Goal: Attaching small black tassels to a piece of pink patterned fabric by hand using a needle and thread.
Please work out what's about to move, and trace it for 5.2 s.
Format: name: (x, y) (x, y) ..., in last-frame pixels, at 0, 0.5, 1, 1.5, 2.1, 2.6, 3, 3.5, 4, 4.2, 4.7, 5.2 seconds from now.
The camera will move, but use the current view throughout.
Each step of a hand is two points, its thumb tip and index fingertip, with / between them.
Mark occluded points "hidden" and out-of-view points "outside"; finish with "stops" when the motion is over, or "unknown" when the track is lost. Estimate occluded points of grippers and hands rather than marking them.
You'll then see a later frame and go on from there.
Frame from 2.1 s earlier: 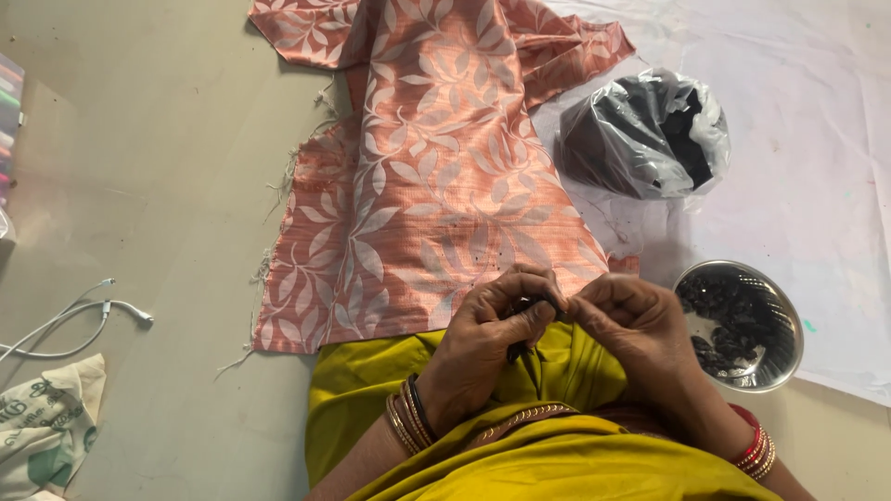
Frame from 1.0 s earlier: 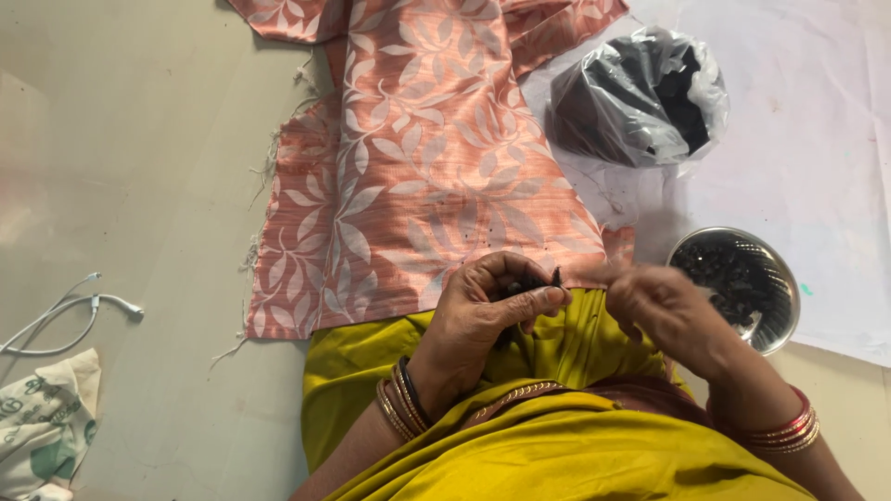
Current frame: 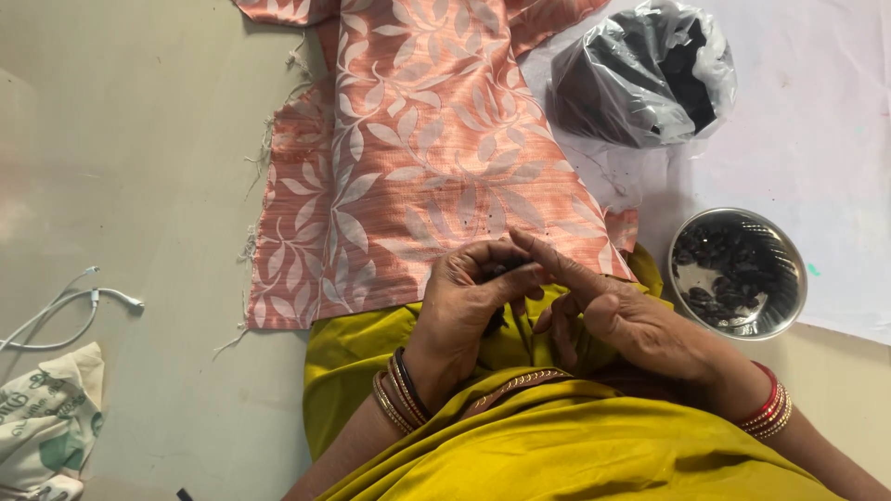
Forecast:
left hand: (534, 273)/(538, 260) (519, 259)/(518, 247) (529, 267)/(530, 256) (532, 269)/(531, 262) (545, 275)/(546, 264) (520, 259)/(529, 244) (521, 258)/(524, 245) (539, 271)/(546, 257) (532, 264)/(533, 253) (524, 256)/(524, 245) (530, 261)/(532, 248) (535, 261)/(540, 252)
right hand: (608, 302)/(531, 231) (640, 226)/(593, 238) (794, 216)/(771, 239) (599, 321)/(569, 291) (770, 224)/(616, 176) (611, 294)/(535, 267) (695, 209)/(688, 231) (662, 252)/(657, 231) (687, 232)/(607, 287) (713, 245)/(623, 290) (615, 316)/(545, 246) (633, 234)/(572, 244)

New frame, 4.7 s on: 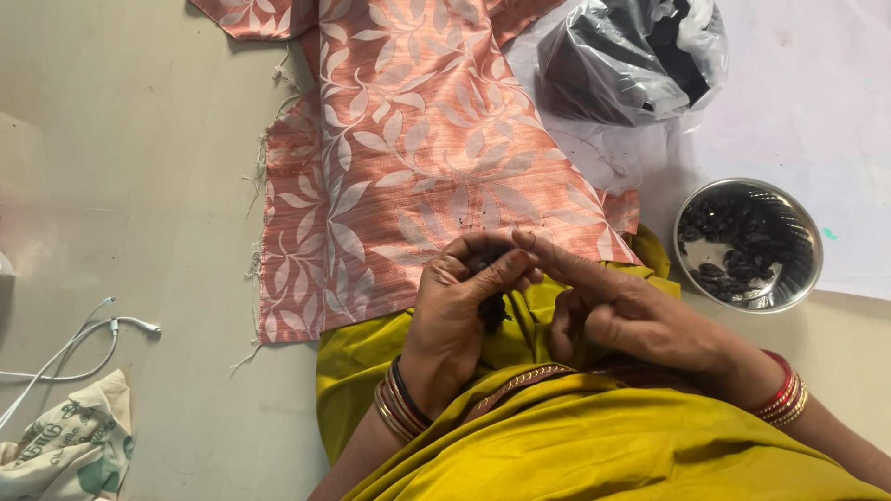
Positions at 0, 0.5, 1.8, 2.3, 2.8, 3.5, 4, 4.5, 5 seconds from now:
black tassel bunch: (493, 288) (501, 286) (391, 244) (362, 235) (422, 240) (426, 206) (438, 232) (444, 262) (469, 299)
left hand: (516, 258)/(518, 244) (520, 259)/(525, 248) (401, 200)/(402, 188) (364, 195)/(366, 187) (441, 220)/(444, 211) (455, 208)/(453, 195) (442, 209)/(439, 190) (446, 227)/(447, 224) (478, 278)/(484, 272)
right hand: (600, 312)/(531, 241) (620, 220)/(560, 236) (633, 307)/(609, 294) unknown

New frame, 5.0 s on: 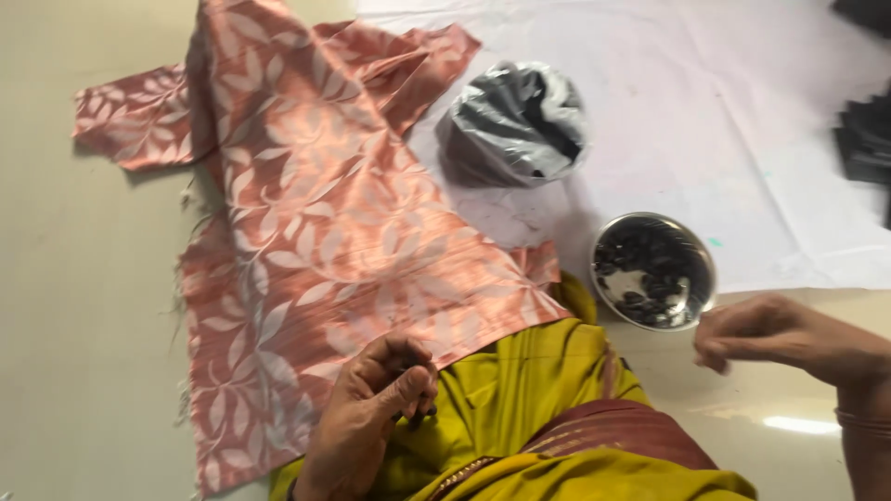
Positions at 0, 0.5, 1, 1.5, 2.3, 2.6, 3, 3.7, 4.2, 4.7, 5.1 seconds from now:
black tassel bunch: (418, 394) (432, 420) (448, 449) hidden hidden (434, 387) (440, 384) (431, 388) (419, 382) stops
left hand: (422, 370)/(427, 360) (459, 380)/(461, 386) (466, 387)/(466, 383) (485, 382)/(494, 371) (495, 383)/(505, 381) (466, 375)/(474, 363) (476, 381)/(477, 362) (474, 371)/(466, 359) (458, 359)/(453, 351) (465, 363)/(461, 348) (463, 365)/(460, 349)
right hand: (713, 345)/(713, 356) (604, 282)/(599, 268) (614, 285)/(608, 274) (566, 283)/(555, 268) (512, 368)/(493, 358) (507, 355)/(496, 343) (501, 353)/(492, 347) (499, 361)/(486, 358) (480, 368)/(472, 356) (482, 373)/(474, 358) (486, 364)/(472, 359)

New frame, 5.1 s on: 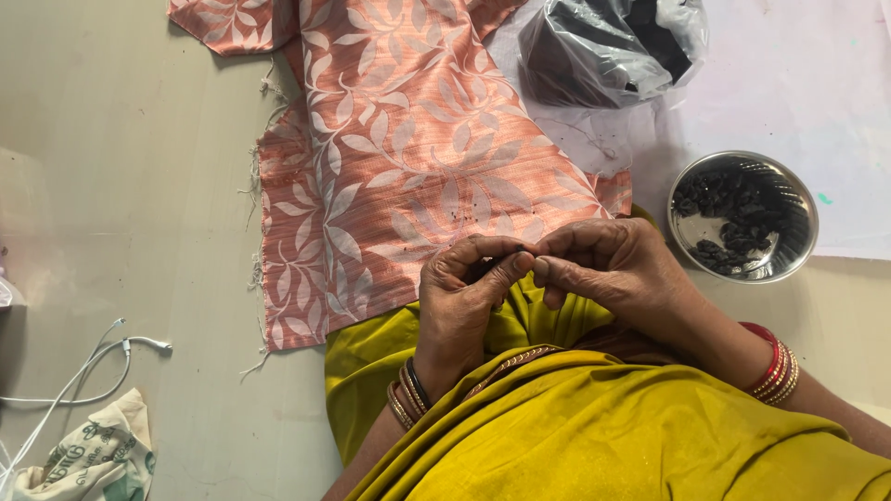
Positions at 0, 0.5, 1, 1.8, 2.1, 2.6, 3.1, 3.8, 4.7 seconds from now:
black tassel bunch: (482, 269) (488, 289) (491, 290) (511, 295) (520, 296) (514, 287) (503, 287) (516, 283) (495, 269)
small black tassel piece: hidden (521, 259) (519, 255) (538, 276) (553, 296) (546, 285) (539, 266) (550, 286) (537, 262)
needle with thread: hidden hidden (535, 240) hidden hidden (549, 256) (548, 256) hidden (546, 264)
left hand: (525, 261)/(524, 246) (512, 257)/(511, 247) (508, 252)/(511, 245) (523, 275)/(528, 268) (541, 293)/(546, 289) (540, 280)/(550, 279) (529, 263)/(535, 250) (542, 281)/(546, 276) (529, 263)/(525, 252)
right hand: (548, 264)/(534, 260) (552, 238)/(513, 229) (551, 246)/(556, 241) (552, 282)/(542, 280) (606, 286)/(591, 289) (558, 247)/(563, 238) (562, 240)/(570, 234) (554, 263)/(556, 265) (557, 286)/(550, 282)

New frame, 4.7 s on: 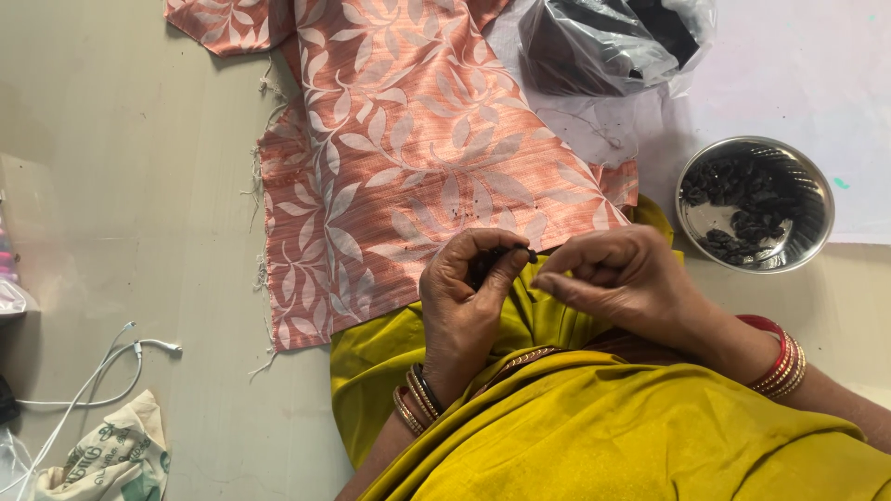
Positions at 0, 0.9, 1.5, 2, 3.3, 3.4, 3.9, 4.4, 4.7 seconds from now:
black tassel bunch: (489, 264) (509, 281) (504, 295) (484, 288) (487, 284) (486, 283) (486, 280) (492, 269) (485, 269)
small black tassel piece: (532, 256) (542, 269) (529, 255) (494, 233) hidden hidden hidden (524, 246) (512, 240)
needle with thread: (542, 257) (561, 245) hidden hidden hidden hidden hidden hidden hidden
left hand: (523, 257)/(519, 246) (538, 280)/(554, 255) (525, 271)/(520, 263) (492, 246)/(485, 239) (531, 284)/(536, 274) (532, 287)/(535, 274) (529, 275)/(528, 262) (526, 260)/(515, 252) (518, 255)/(505, 247)
right hand: (553, 279)/(547, 275) (570, 240)/(574, 236) (600, 240)/(601, 273) (702, 260)/(596, 280) (659, 189)/(635, 187) (729, 170)/(699, 174) (781, 171)/(755, 189) (658, 209)/(618, 258) (719, 192)/(626, 275)

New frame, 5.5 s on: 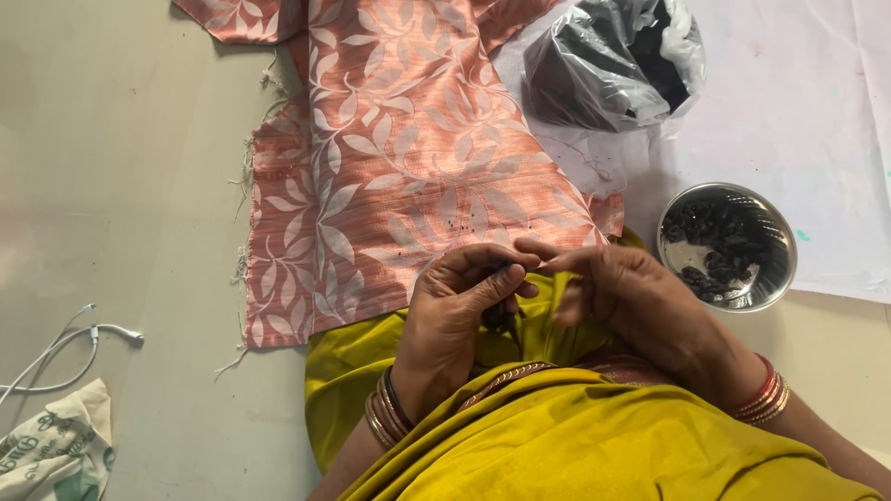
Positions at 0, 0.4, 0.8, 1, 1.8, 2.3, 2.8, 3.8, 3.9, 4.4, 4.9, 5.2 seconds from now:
black tassel bunch: (498, 303) (481, 286) (496, 290) (499, 289) (498, 289) (506, 301) (502, 289) (509, 303) (510, 303) (513, 297) (508, 296) (519, 302)
left hand: (517, 273)/(521, 259) (514, 274)/(517, 265) (531, 285)/(524, 270) (529, 283)/(519, 270) (528, 280)/(532, 265) (518, 272)/(524, 259) (529, 285)/(534, 278) (545, 316)/(551, 305) (540, 316)/(543, 305) (538, 305)/(538, 297) (535, 299)/(536, 293) (542, 287)/(543, 285)
right hand: (604, 260)/(541, 271) (724, 198)/(737, 209) (667, 239)/(661, 210) (592, 285)/(556, 255) (628, 289)/(535, 224) (589, 267)/(545, 267) (679, 202)/(668, 236) (727, 269)/(723, 262) (699, 267)/(699, 257) (699, 273)/(695, 267) (704, 274)/(700, 265) (712, 255)/(703, 243)

